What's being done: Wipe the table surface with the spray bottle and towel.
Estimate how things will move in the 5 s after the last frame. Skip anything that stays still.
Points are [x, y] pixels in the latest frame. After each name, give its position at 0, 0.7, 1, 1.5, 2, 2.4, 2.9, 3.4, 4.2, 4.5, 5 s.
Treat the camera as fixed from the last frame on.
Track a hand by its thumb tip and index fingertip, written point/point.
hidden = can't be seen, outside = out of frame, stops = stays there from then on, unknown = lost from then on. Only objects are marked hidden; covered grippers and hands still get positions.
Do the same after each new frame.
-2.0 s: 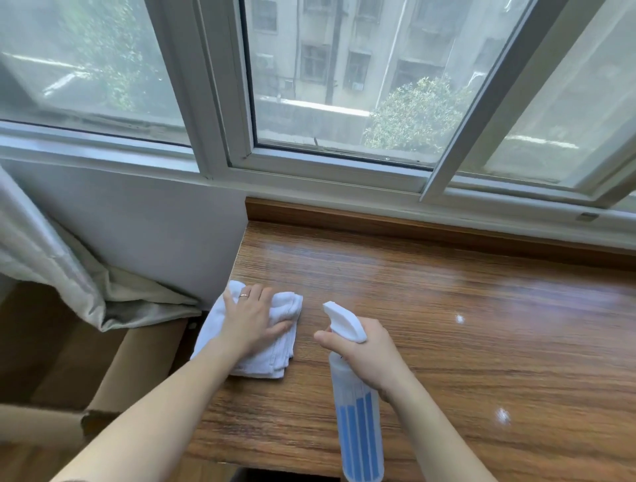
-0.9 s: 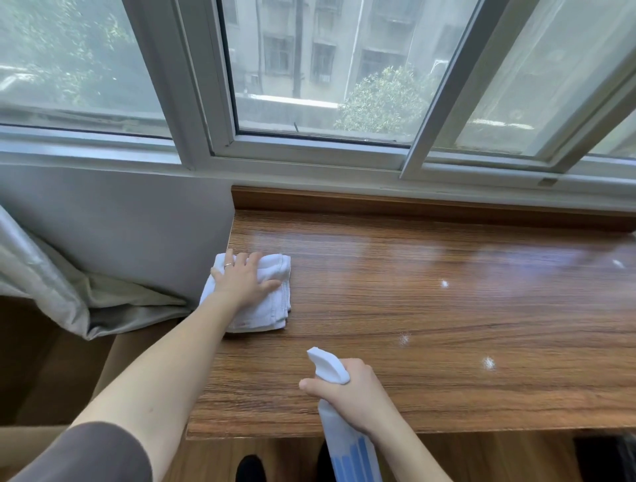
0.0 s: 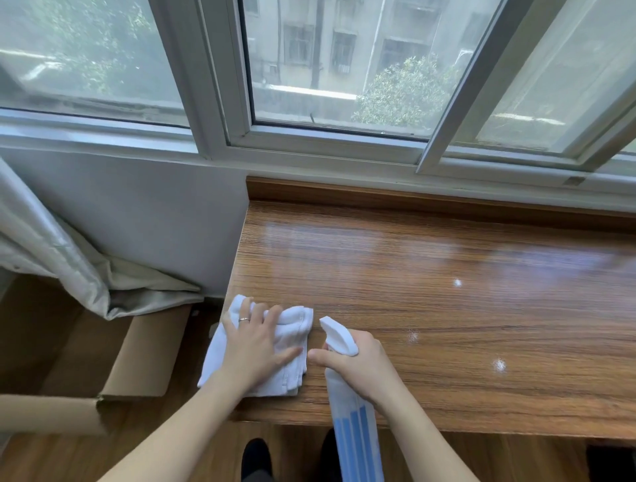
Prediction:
white folded towel: [258, 348] [258, 357] [255, 385] [273, 332] [271, 403] [275, 365] [288, 411] [294, 375] [297, 396] [298, 396] [299, 384]
spray bottle with blue liquid: [351, 405] [355, 414] [357, 408] [368, 415] [378, 410] [376, 410] [384, 400] [382, 394] [381, 380] [386, 378] [386, 383]
left hand: [298, 347]/[279, 318] [299, 350]/[279, 326] [297, 370]/[276, 349] [310, 313]/[285, 303] [315, 390]/[290, 368] [316, 349]/[289, 334] [331, 403]/[308, 377] [339, 357]/[309, 343] [342, 389]/[313, 364] [342, 389]/[312, 367] [344, 375]/[314, 354]
right hand: [310, 351]/[336, 358] [319, 345]/[344, 361] [325, 341]/[347, 360] [333, 344]/[361, 361] [341, 340]/[367, 357] [340, 345]/[364, 359] [348, 339]/[376, 355] [346, 334]/[370, 351] [341, 321]/[375, 336] [342, 319]/[375, 330] [342, 321]/[369, 331]

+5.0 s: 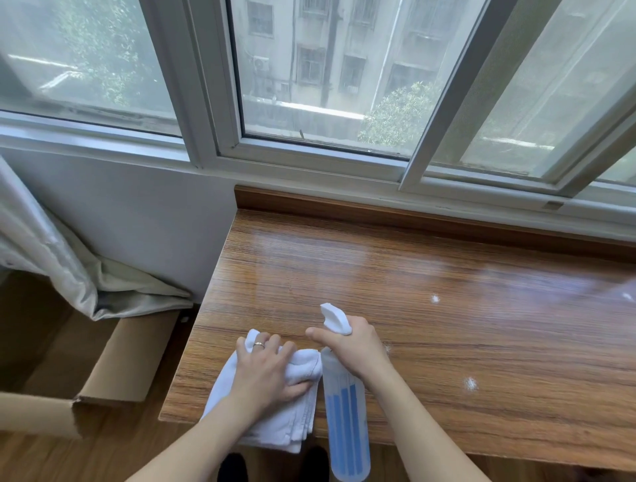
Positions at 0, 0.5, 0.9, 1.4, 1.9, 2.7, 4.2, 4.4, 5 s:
white folded towel: [265, 392] [270, 376] [276, 365] [281, 339] [278, 337] [291, 291] [300, 262] [303, 249] [303, 262]
spray bottle with blue liquid: [344, 393] [343, 392] [355, 377] [359, 353] [343, 328] [350, 296] [362, 272] stops
left hand: [311, 384]/[283, 362] [315, 366]/[288, 348] [320, 352]/[292, 335] [322, 327]/[297, 311] [320, 326]/[296, 311] [326, 283]/[303, 274] [332, 250]/[307, 245] [333, 236]/[309, 230] [331, 251]/[309, 244]
right hand: [306, 328]/[333, 339] [310, 325]/[328, 339] [321, 314]/[335, 327] [322, 294]/[338, 311] [314, 268]/[328, 288] [326, 246]/[335, 262] [334, 229]/[340, 242] [335, 228]/[337, 231] [340, 223]/[346, 238]

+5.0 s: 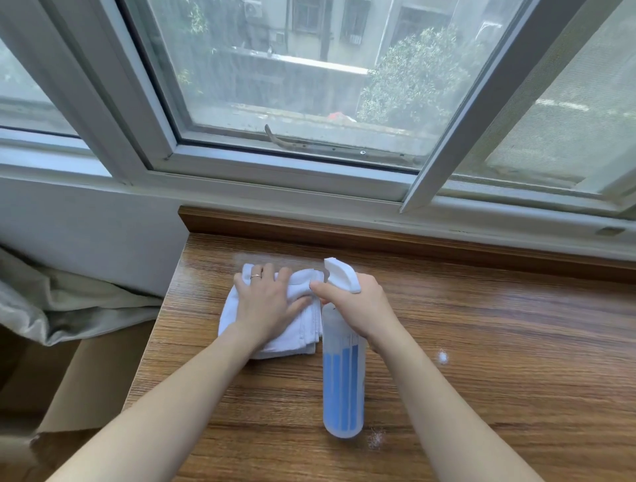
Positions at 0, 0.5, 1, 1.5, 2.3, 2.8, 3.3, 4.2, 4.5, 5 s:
white folded towel: [271, 311] [276, 280] [274, 336] [283, 281] [273, 325] [278, 322] [317, 282] [316, 299] [319, 286] [307, 353]
spray bottle with blue liquid: [344, 350] [347, 350] [354, 353] [376, 384] [379, 388] [390, 400] [404, 383] [405, 376] [405, 386] [407, 406]
left hand: [308, 296]/[280, 282] [312, 264]/[292, 247] [310, 323]/[291, 303] [316, 266]/[298, 250] [309, 315]/[291, 294] [315, 310]/[298, 292] [348, 266]/[335, 250] [357, 290]/[326, 275] [357, 274]/[335, 256] [347, 348]/[323, 326]
right hand: [313, 282]/[323, 297] [317, 284]/[328, 301] [324, 282]/[335, 300] [346, 300]/[356, 320] [350, 304]/[362, 324] [360, 307]/[386, 331] [373, 300]/[401, 324] [376, 295]/[402, 318] [375, 301]/[396, 324] [377, 316]/[386, 339]

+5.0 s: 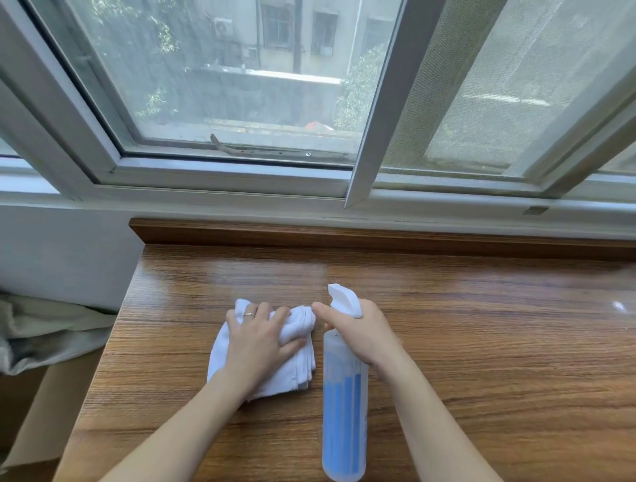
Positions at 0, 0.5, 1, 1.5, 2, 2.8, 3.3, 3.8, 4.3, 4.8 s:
white folded towel: [263, 349] [276, 290] [263, 344] [274, 294] [264, 366] [262, 337] [256, 375] [258, 340] [256, 351] [258, 377]
spray bottle with blue liquid: [345, 384] [345, 407] [344, 400] [354, 416] [361, 419] [362, 480] outside outside outside outside
left hand: [302, 340]/[280, 322] [312, 276]/[292, 259] [304, 341]/[281, 318] [307, 281]/[287, 264] [304, 363]/[281, 337] [299, 330]/[280, 296] [296, 369]/[276, 335] [297, 335]/[278, 300] [297, 352]/[276, 310] [300, 378]/[282, 336]
right hand: [313, 302]/[329, 324] [312, 325]/[329, 347] [309, 329]/[333, 341] [314, 344]/[339, 355] [323, 343]/[345, 358] [315, 395]/[339, 406] [304, 457]/[330, 472] outside outside outside

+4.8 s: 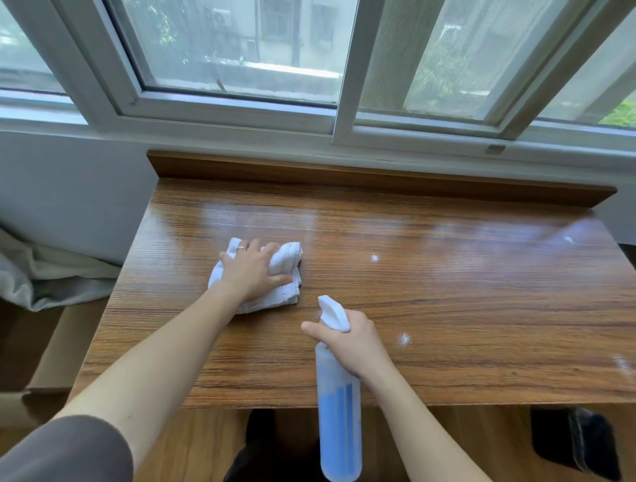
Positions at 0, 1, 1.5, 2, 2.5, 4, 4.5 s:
white folded towel: [257, 275] [258, 298] [252, 358] [260, 329] [261, 389] [272, 368] [267, 368]
spray bottle with blue liquid: [338, 389] [339, 384] [347, 394] [356, 405] [370, 403] [377, 412] [379, 420]
left hand: [292, 275]/[277, 247] [298, 293]/[279, 267] [296, 359]/[271, 332] [307, 321]/[282, 293] [309, 391]/[276, 364] [322, 363]/[287, 339] [317, 371]/[278, 334]
right hand: [302, 322]/[321, 336] [308, 316]/[326, 332] [313, 322]/[337, 338] [324, 330]/[344, 346] [336, 329]/[352, 344] [339, 343]/[359, 356] [330, 353]/[365, 364]

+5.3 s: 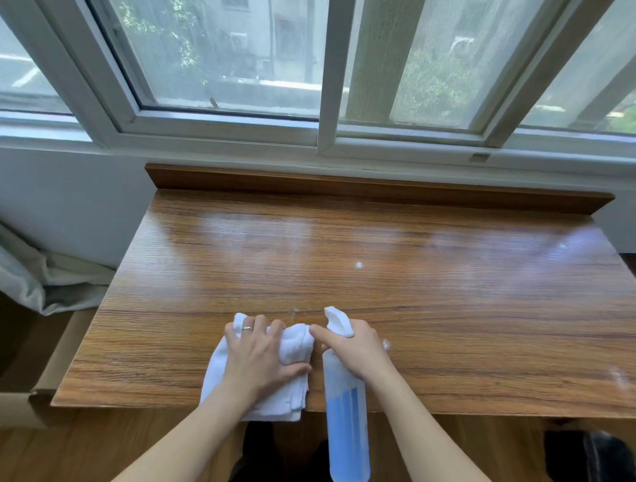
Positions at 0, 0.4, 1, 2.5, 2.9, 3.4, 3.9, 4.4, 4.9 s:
white folded towel: [258, 369] [278, 320] [275, 343] [282, 307] [289, 274] [289, 265] [288, 274] [294, 230] [291, 247]
spray bottle with blue liquid: [344, 396] [343, 376] [348, 370] [344, 299] [347, 286] [351, 277] [352, 264] stops
left hand: [309, 367]/[275, 338] [323, 312]/[290, 297] [319, 354]/[290, 322] [327, 305]/[303, 284] [326, 265]/[306, 254] [329, 270]/[307, 251] [329, 268]/[305, 250] [330, 221]/[306, 213] [330, 251]/[305, 234]
right hand: [312, 324]/[327, 343] [313, 309]/[321, 325] [315, 304]/[325, 315] [319, 238]/[333, 262] [322, 232]/[332, 255] [327, 221]/[334, 240] [329, 208]/[336, 232] [330, 209]/[333, 234] [330, 209]/[337, 229]

